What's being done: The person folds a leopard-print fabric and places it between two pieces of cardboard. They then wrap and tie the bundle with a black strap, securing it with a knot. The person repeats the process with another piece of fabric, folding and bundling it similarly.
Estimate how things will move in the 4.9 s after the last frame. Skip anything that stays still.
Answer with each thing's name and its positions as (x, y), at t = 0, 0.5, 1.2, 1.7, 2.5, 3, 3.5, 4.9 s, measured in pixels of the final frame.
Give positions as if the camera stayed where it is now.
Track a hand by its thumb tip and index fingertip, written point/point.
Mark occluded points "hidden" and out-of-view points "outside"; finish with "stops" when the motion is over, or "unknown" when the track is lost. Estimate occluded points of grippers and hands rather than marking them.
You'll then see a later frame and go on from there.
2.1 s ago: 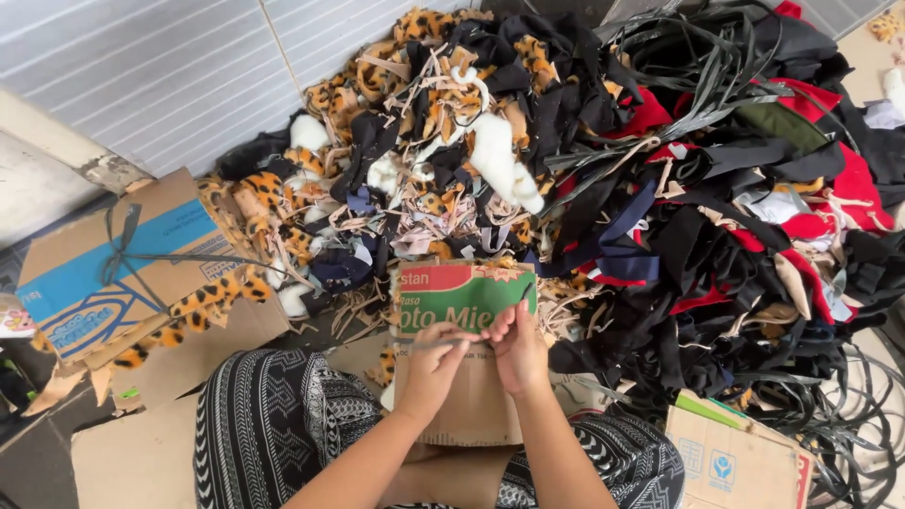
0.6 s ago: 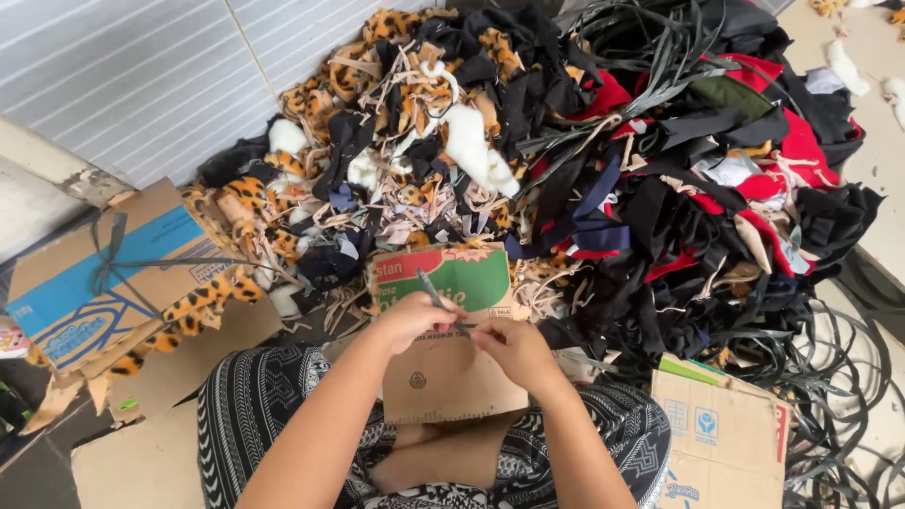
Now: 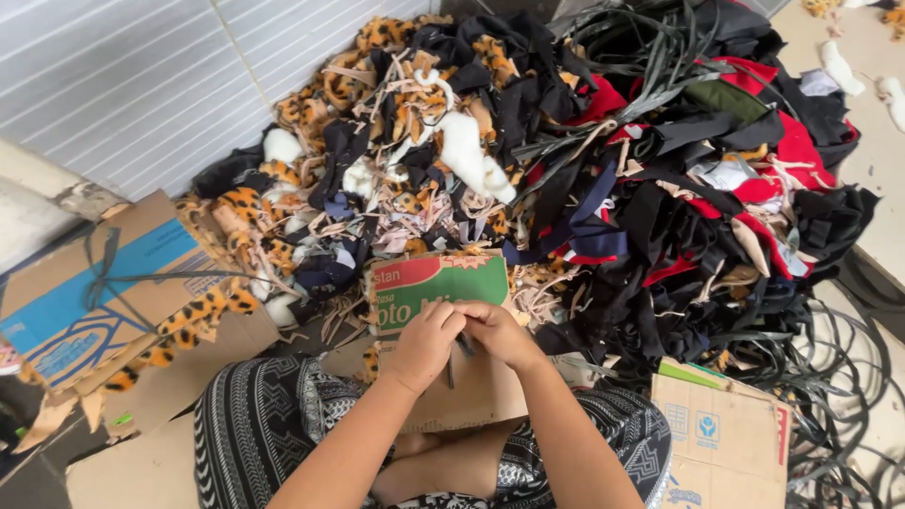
cardboard bundle with blue stripe: (107, 294) (107, 294) (107, 294) (107, 294) (128, 273) (448, 341) (465, 332) (461, 323)
left hand: (455, 321)/(451, 330) (450, 325)/(441, 330) (436, 358)/(418, 366) (179, 310)/(177, 310) (135, 327)/(58, 338) (397, 375)/(342, 310) (412, 342)/(365, 299) (495, 334)/(497, 293)
right hand: (464, 327)/(450, 316) (463, 320)/(456, 318) (485, 324)/(477, 321) (237, 299)/(218, 298) (144, 273)/(160, 278) (474, 357)/(472, 355) (534, 280)/(547, 269) (752, 327)/(753, 326)

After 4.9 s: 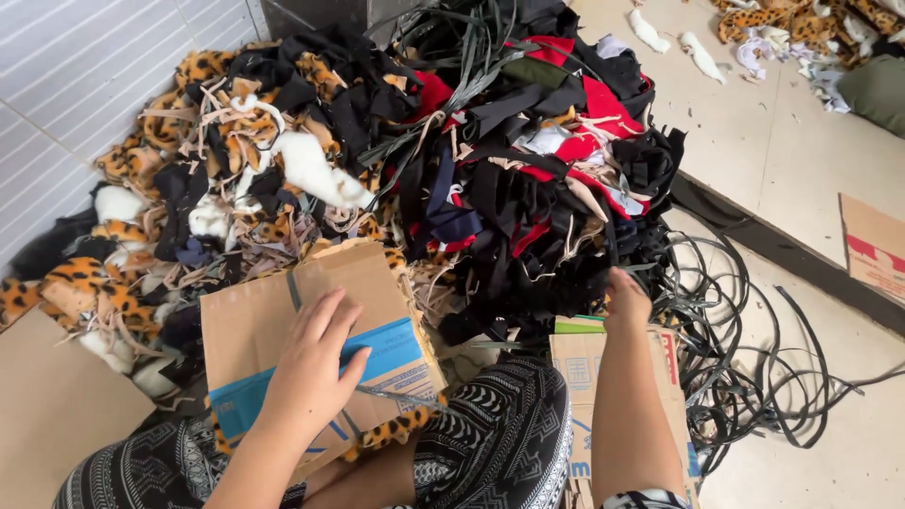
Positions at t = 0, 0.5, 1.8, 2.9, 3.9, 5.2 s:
cardboard bundle with blue stripe: (318, 351) (319, 360) (286, 363) (286, 363) (307, 348) (246, 153)
long black strap: (639, 269) (674, 271) (341, 208) (303, 270) (302, 261) (320, 285)
left hand: (365, 350)/(357, 309) (379, 341)/(376, 316) (283, 288)/(321, 283) (185, 296)/(192, 309) (243, 300)/(227, 321) (252, 331)/(247, 339)
right hand: (617, 271)/(619, 270) (692, 240)/(689, 256) (335, 354)/(338, 291) (381, 258)/(394, 246) (395, 262)/(404, 251) (400, 271)/(412, 280)

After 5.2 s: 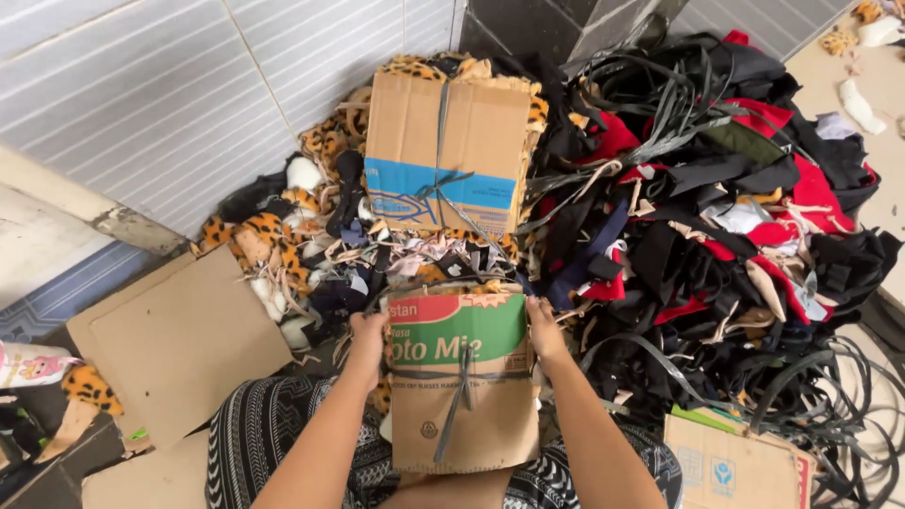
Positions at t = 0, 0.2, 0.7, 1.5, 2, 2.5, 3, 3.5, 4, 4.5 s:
cardboard bundle with blue stripe: (447, 153) (447, 153) (447, 153) (447, 153) (447, 153) (432, 137) (478, 299) (476, 376) (476, 379) (471, 364)
long black strap: (452, 287) (451, 295) (548, 383) (569, 351) (211, 267) (211, 267) (211, 267) (211, 267) (628, 394) (213, 255)
left hand: (383, 312)/(373, 316) (362, 306)/(357, 313) (379, 416)/(378, 391) (258, 321)/(257, 323) (349, 228)/(345, 213) (397, 163)/(354, 149) (401, 271)/(399, 272) (511, 377)/(503, 311) (518, 415)/(517, 336) (402, 278)/(403, 242)
right hand: (527, 294)/(531, 303) (558, 287)/(541, 308) (533, 365)/(534, 376) (606, 346)/(602, 338) (528, 263)/(543, 237) (484, 181)/(516, 152) (578, 332)/(598, 285) (532, 369)/(558, 341) (626, 382)/(622, 381) (499, 372)/(509, 311)

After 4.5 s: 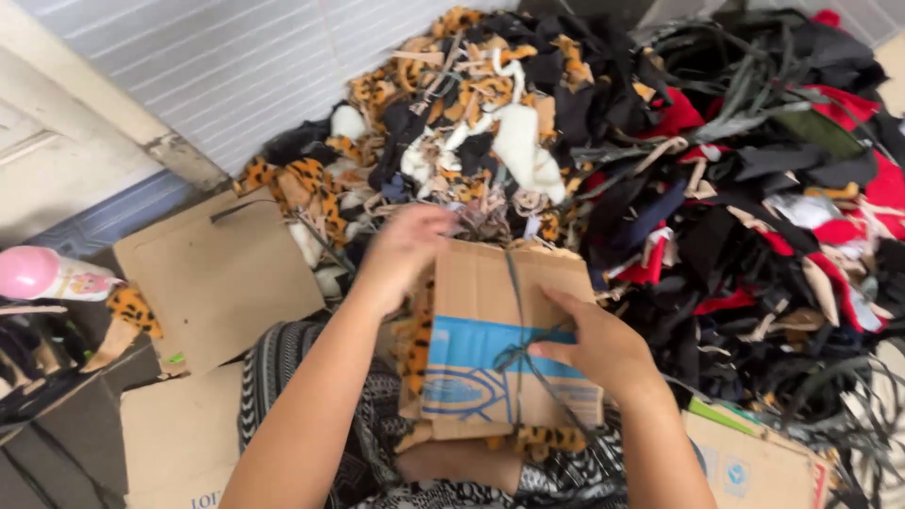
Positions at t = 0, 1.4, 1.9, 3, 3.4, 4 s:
long black strap: (262, 206) (233, 244) (524, 332) (539, 327) (553, 313) (553, 315)
left hand: (442, 248)/(446, 212) (203, 223)/(233, 220) (539, 377)/(531, 326) (539, 322)/(531, 326) (553, 316)/(534, 346) (540, 327)/(529, 333)
right hand: (533, 351)/(547, 292) (529, 352)/(546, 292) (560, 367)/(577, 298) (548, 356)/(537, 313) (564, 333)/(558, 314) (552, 345)/(552, 339)

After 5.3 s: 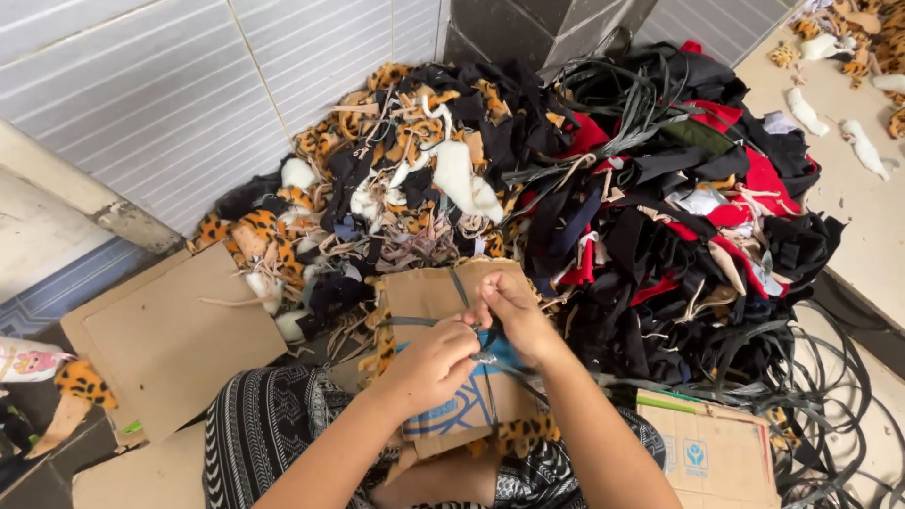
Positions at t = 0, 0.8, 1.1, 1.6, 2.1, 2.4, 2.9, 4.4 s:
long black strap: (478, 325) (464, 328) (449, 321) (463, 319) (465, 313) (461, 324) (479, 322) (498, 291)
left hand: (469, 359)/(468, 359) (463, 347)/(457, 350) (401, 307)/(393, 284) (422, 394)/(378, 325) (411, 353)/(370, 309) (448, 326)/(457, 341) (478, 320)/(458, 355) (463, 301)/(461, 315)
right hand: (486, 284)/(479, 294) (474, 293)/(461, 277) (451, 319)/(444, 324) (473, 301)/(458, 303) (476, 293)/(458, 291) (503, 288)/(473, 263) (462, 280)/(441, 283) (505, 296)/(495, 323)

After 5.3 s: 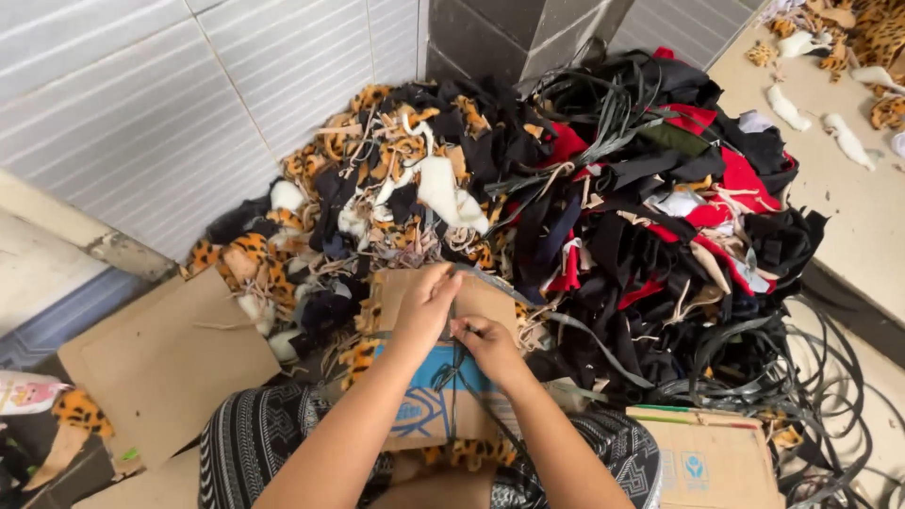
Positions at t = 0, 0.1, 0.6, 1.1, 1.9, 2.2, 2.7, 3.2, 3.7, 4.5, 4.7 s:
long black strap: (467, 304) (474, 297) (466, 306) (468, 318) (452, 331) (450, 337) (451, 340) (455, 340) (459, 337) (487, 325) (466, 299)
left hand: (462, 276)/(456, 272) (454, 289)/(456, 283) (461, 331)/(454, 297) (448, 323)/(452, 346) (455, 328)/(455, 345) (446, 330)/(438, 317) (443, 344)/(440, 336) (455, 345)/(446, 353) (449, 341)/(438, 344) (465, 366)/(441, 320) (466, 385)/(443, 329)
right hand: (453, 331)/(452, 330) (438, 335)/(444, 325) (464, 305)/(463, 330) (472, 312)/(477, 346) (453, 343)/(455, 319) (449, 346)/(458, 339) (459, 343)/(461, 339) (456, 342)/(456, 333) (475, 341)/(479, 334) (577, 312)/(573, 309) (504, 230)/(501, 225)

